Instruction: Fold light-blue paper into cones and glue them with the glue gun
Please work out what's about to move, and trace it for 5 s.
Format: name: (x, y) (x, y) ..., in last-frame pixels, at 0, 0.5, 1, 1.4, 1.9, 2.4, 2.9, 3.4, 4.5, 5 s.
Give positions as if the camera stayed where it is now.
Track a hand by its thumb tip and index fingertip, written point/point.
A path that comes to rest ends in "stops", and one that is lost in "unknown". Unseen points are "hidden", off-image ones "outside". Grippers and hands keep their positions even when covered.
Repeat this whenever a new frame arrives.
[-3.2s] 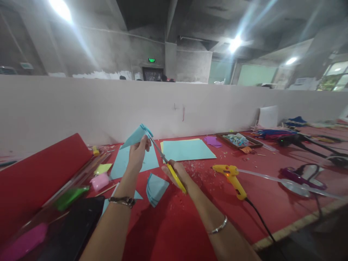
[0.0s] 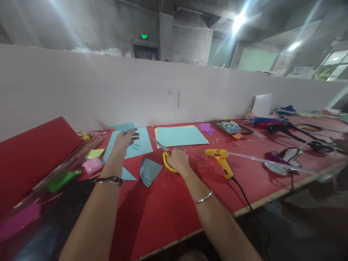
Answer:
light-blue folded paper cone: (123, 128) (122, 167) (119, 183) stops
light-blue folded paper with curved edge: (150, 171) (150, 171) (150, 171) (150, 166) (148, 169) (150, 169) (149, 170) (150, 166) (147, 163) (163, 191)
left hand: (134, 130)/(137, 131) (123, 158)/(126, 158) (154, 168)/(147, 157) (150, 166)/(141, 154) (146, 163)/(142, 158) (148, 164)/(141, 153) (144, 163)/(143, 154) (144, 160)/(146, 152) (144, 165)/(148, 163) (150, 208)/(159, 207)

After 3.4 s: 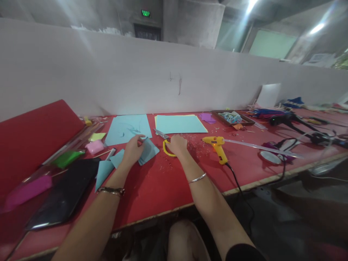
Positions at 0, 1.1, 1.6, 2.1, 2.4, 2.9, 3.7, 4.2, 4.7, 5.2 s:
light-blue folded paper with curved edge: (148, 150) (143, 144) (159, 171) (159, 172) (158, 173) stops
left hand: (142, 144)/(145, 138) (142, 146)/(145, 145) (147, 185)/(155, 184) (150, 183)/(154, 184) (149, 182)/(151, 183) (148, 183)/(151, 185) (148, 181)/(150, 182) (153, 177)/(147, 184) (153, 177)/(145, 185) (155, 177)/(149, 182)
right hand: (166, 143)/(172, 142) (166, 143)/(172, 142) (167, 143)/(172, 142) (167, 144)/(173, 143) (172, 154)/(171, 152) (168, 178)/(166, 179) (170, 178)/(169, 181) stops

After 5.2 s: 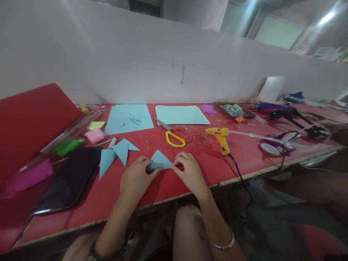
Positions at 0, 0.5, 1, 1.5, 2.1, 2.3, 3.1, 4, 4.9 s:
light-blue folded paper with curved edge: (160, 161) (160, 161) (161, 162) (161, 162) (160, 162) (160, 161) (157, 161) (164, 165) (165, 171)
left hand: (159, 166)/(153, 170) (156, 165)/(147, 173) (156, 166)/(149, 175) (161, 168)/(155, 163) (161, 167)/(153, 170) (159, 166)/(152, 171) (148, 167)/(147, 167) (165, 173)/(162, 158) (153, 175)/(169, 172)
right hand: (172, 165)/(173, 168) (175, 164)/(175, 168) (177, 163)/(174, 161) (170, 168)/(169, 168) (171, 166)/(172, 167) (173, 165)/(172, 167) (166, 176)/(154, 173) (169, 177)/(162, 161) (172, 171)/(165, 168)

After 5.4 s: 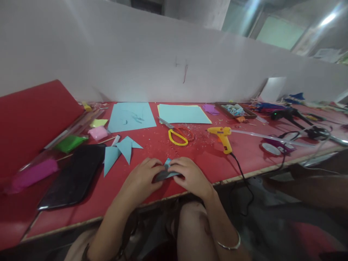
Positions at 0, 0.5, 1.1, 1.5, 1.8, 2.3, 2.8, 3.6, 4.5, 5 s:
left hand: (160, 178)/(166, 173) (158, 179)/(156, 181) (157, 177)/(155, 182) (155, 174)/(151, 180) (154, 174)/(151, 178) (148, 178)/(160, 176) (165, 190)/(167, 178) (166, 192)/(162, 178) (156, 183)/(159, 181) (156, 187)/(158, 183)
right hand: (173, 176)/(166, 173) (170, 175)/(167, 175) (168, 171)/(171, 174) (168, 168)/(174, 172) (167, 167)/(176, 172) (168, 167)/(174, 170) (168, 167)/(175, 170) (166, 174)/(169, 166) (180, 169)/(173, 163) (181, 169)/(173, 164)

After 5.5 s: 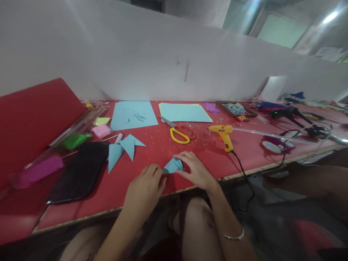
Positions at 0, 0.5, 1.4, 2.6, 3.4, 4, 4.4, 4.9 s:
light-blue folded paper with curved edge: (173, 166) (173, 168) (171, 168) (174, 169) (172, 166) (173, 164) (150, 156) (153, 162)
left hand: (161, 177)/(163, 175) (164, 179)/(168, 177) (158, 177)/(160, 178) (167, 182)/(167, 180) (168, 175)/(167, 172) (174, 174)/(168, 164) (148, 156)/(146, 157) (143, 156)/(145, 162)
right hand: (176, 170)/(172, 158) (179, 170)/(177, 171) (178, 173)/(171, 174) (176, 177)/(173, 176) (170, 168)/(167, 154) (181, 154)/(175, 154) (162, 160)/(163, 147) (150, 177)/(153, 163)

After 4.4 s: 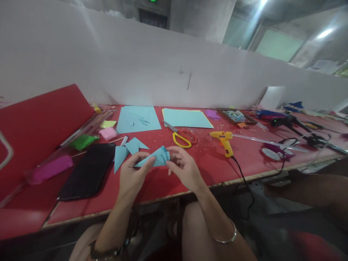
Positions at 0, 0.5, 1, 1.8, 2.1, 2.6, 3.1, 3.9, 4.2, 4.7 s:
scissors with yellow and red handles: (178, 133) (178, 133) (178, 133) (178, 133) (178, 133) (177, 132) (172, 131) (174, 127) (175, 125) (177, 125)
light-blue folded paper with curved edge: (155, 157) (158, 163) (159, 167) (164, 159) (168, 162) (156, 160) (161, 141) (162, 112) (165, 109) (166, 109)
left hand: (154, 157)/(151, 159) (149, 157)/(150, 163) (149, 156)/(148, 165) (153, 154)/(157, 154) (158, 156)/(160, 152) (153, 151)/(154, 149) (157, 126)/(162, 136) (157, 99)/(153, 109) (158, 96)/(154, 106) (161, 97)/(157, 105)
right hand: (166, 161)/(168, 149) (155, 177)/(158, 164) (158, 180)/(158, 166) (163, 169)/(164, 158) (170, 170)/(169, 159) (182, 137)/(183, 135) (174, 134)/(177, 132) unknown

